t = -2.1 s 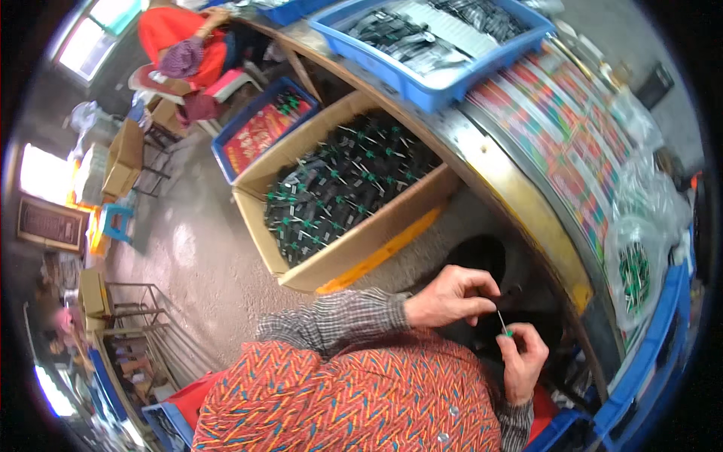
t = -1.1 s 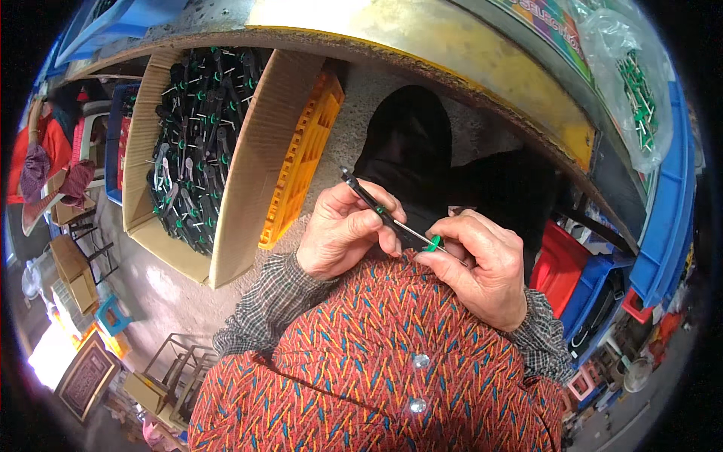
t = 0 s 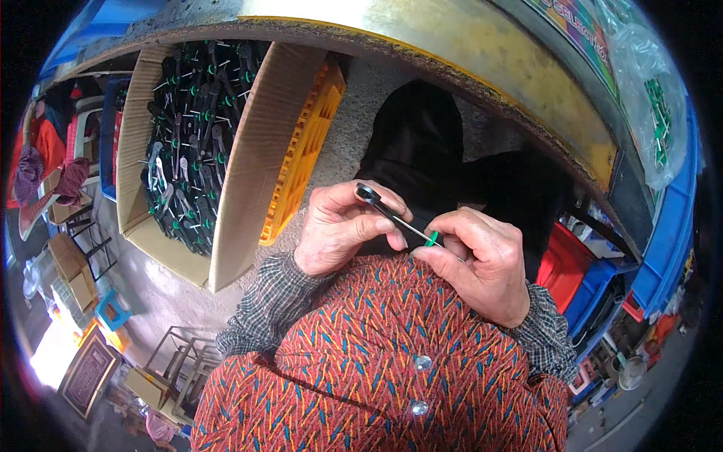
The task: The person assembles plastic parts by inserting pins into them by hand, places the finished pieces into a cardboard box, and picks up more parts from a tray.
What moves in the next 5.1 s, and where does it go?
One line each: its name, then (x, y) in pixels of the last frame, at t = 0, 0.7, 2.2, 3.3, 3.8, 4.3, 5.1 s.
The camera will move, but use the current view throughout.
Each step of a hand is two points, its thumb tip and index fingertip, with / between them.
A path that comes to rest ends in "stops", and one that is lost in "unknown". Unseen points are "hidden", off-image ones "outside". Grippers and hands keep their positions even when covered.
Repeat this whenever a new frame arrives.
black plastic compass leg: (386, 211) (408, 221) (419, 217) (464, 236) (475, 240) (473, 233) (472, 231)
metal pin with green wheel: (432, 238) (440, 244) (451, 239) (475, 245) (482, 242) (480, 228) (478, 227)
left hand: (386, 226)/(395, 207) (397, 228)/(400, 220) (410, 237)/(407, 221) (451, 250)/(451, 230) (468, 248)/(466, 233) (467, 238)/(465, 224) (465, 234)/(465, 221)
right hand: (422, 255)/(437, 236) (434, 255)/(452, 245) (443, 247)/(456, 226) (466, 262)/(475, 235) (469, 253)/(478, 229) (468, 245)/(478, 217) (471, 241)/(472, 221)

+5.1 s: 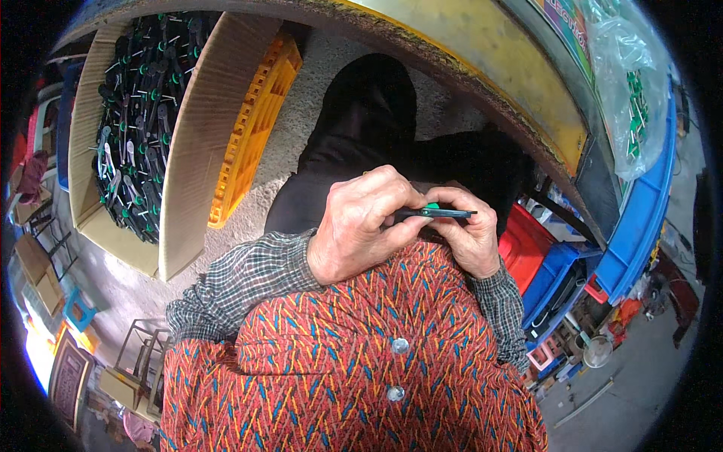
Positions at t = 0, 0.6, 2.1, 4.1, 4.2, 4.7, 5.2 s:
black plastic compass leg: (425, 212) (424, 212) (425, 214) (440, 221) (439, 221) (460, 222) (453, 221)
metal pin with green wheel: (432, 208) (431, 207) (433, 207) (454, 225) (451, 229) (471, 230) (462, 228)
left hand: (418, 215)/(417, 202) (417, 215)/(416, 202) (418, 217)/(418, 204) (449, 240)/(463, 214) (444, 240)/(455, 221) (463, 238)/(473, 223) (455, 238)/(463, 222)
right hand: (424, 222)/(426, 201) (427, 221)/(422, 201) (430, 218)/(425, 198) (465, 234)/(464, 227) (463, 238)/(463, 229) (627, 271)/(629, 267) (617, 248)/(618, 248)

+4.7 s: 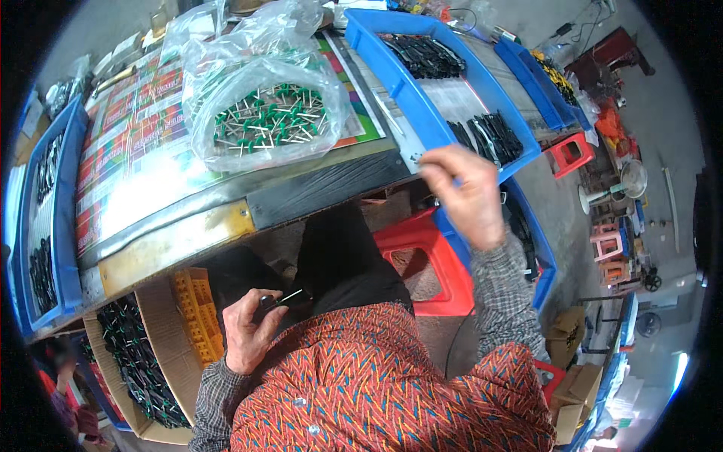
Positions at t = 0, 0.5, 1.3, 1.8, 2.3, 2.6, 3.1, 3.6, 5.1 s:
black plastic compass leg: (265, 304) (272, 305) (274, 304) (267, 309) (267, 309) (250, 317) (253, 319) (259, 306) (266, 299)
metal pin with green wheel: (280, 301) (284, 303) (287, 303) (280, 309) (280, 309) (267, 314) (268, 314) (274, 300) (276, 297)
black plastic compass leg: hidden hidden hidden (478, 124) (418, 171) (338, 240) (312, 274) (302, 275) (304, 279)
left hand: (281, 309)/(276, 297) (286, 311)/(280, 300) (288, 310)/(282, 299) (283, 314)/(276, 304) (286, 315)/(278, 303) (274, 321)/(267, 309) (274, 321)/(267, 307) (277, 308)/(271, 296) (281, 305)/(272, 291)
right hand: (427, 172)/(428, 165) (479, 145)/(482, 143) (478, 149)/(480, 153) (484, 132)/(484, 126) (416, 182)/(412, 166) (336, 253)/(332, 240) (310, 286)/(304, 272) (301, 285)/(298, 273) (300, 290)/(296, 275)

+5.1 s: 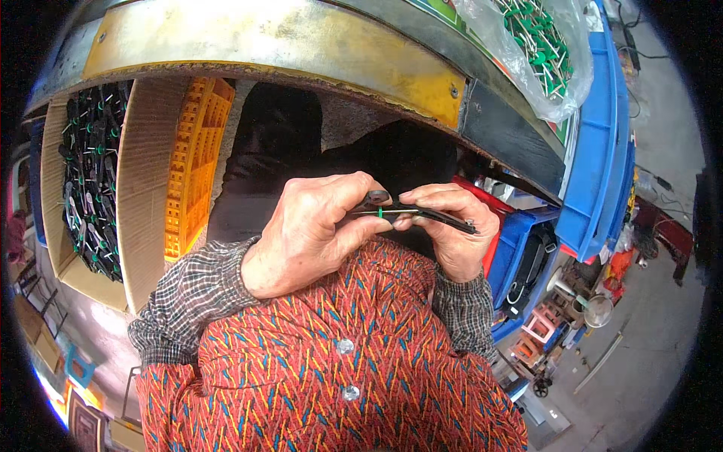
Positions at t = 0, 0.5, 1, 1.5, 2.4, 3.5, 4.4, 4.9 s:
black plastic compass leg: (361, 206) (329, 195) (299, 186) (311, 188) (344, 197) (333, 181) (334, 198) (319, 187)
metal pin with green wheel: (380, 212) (378, 218) (387, 221) (383, 229) (361, 202) (352, 191) (366, 182) (367, 187)
black plastic compass leg: (425, 212) (410, 209) (403, 210) (392, 219) (399, 195) (386, 182) (393, 159) (391, 156)
left hand: (379, 227)/(380, 202) (365, 232)/(381, 206) (357, 243)/(377, 224) (357, 250)/(376, 239) (357, 211)/(363, 195) (345, 177)/(360, 178) (346, 162)/(369, 141) (357, 185)/(362, 117)
right hand: (408, 220)/(419, 202) (409, 216)/(409, 207) (402, 219)/(402, 219) (402, 226)/(392, 225) (398, 210)/(387, 201) (383, 194)/(372, 189) (329, 241)/(413, 139) (342, 223)/(400, 150)

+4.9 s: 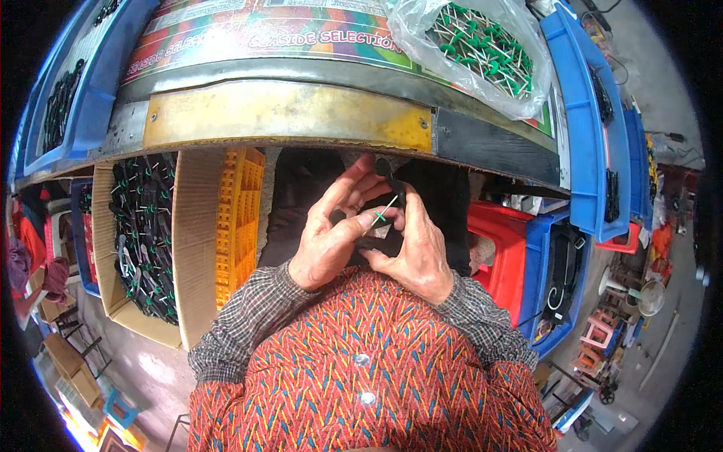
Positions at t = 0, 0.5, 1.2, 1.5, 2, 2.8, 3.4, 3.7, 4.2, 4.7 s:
black plastic compass leg: (342, 221) (350, 239) (348, 245) (350, 246) (349, 239) (355, 227) (353, 233) (351, 237) stops
metal pin with green wheel: (381, 216) (371, 216) (363, 225) (360, 229) (358, 231) (365, 220) (363, 226) (361, 230) stops
black plastic compass leg: (399, 189) (389, 190) (377, 201) (368, 212) (368, 227) (374, 218) (374, 225) (372, 228) stops
left hand: (371, 215)/(367, 161) (361, 205)/(367, 158) (312, 175)/(358, 177) (310, 172)/(356, 190) (312, 174)/(351, 214) (352, 211)/(352, 198) (354, 212)/(355, 194) (352, 215)/(356, 205) stops
right hand: (369, 252)/(405, 182) (369, 250)/(398, 184) (359, 258)/(381, 204) (359, 257)/(372, 218) (358, 253)/(369, 228) (377, 233)/(376, 227) (375, 237)/(369, 239) (372, 242)/(368, 242) (371, 244)/(366, 248) (369, 244)/(364, 249)

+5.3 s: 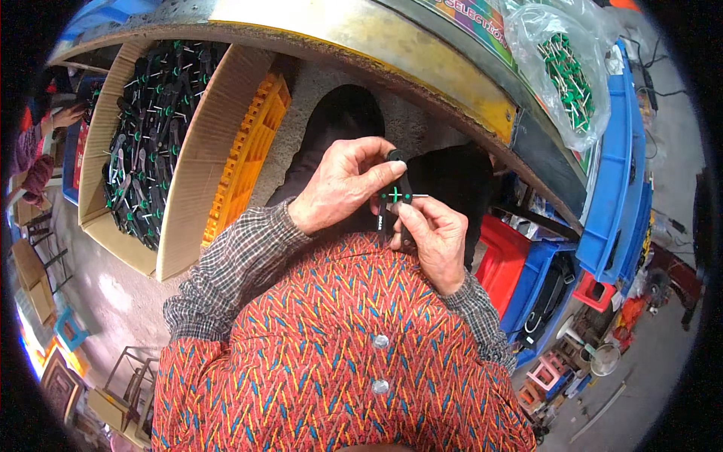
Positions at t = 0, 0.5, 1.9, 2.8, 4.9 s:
right hand: (405, 207)/(395, 207) (414, 196)/(404, 197) (396, 197)/(388, 194) (391, 201)/(390, 189) (394, 193)/(391, 199)

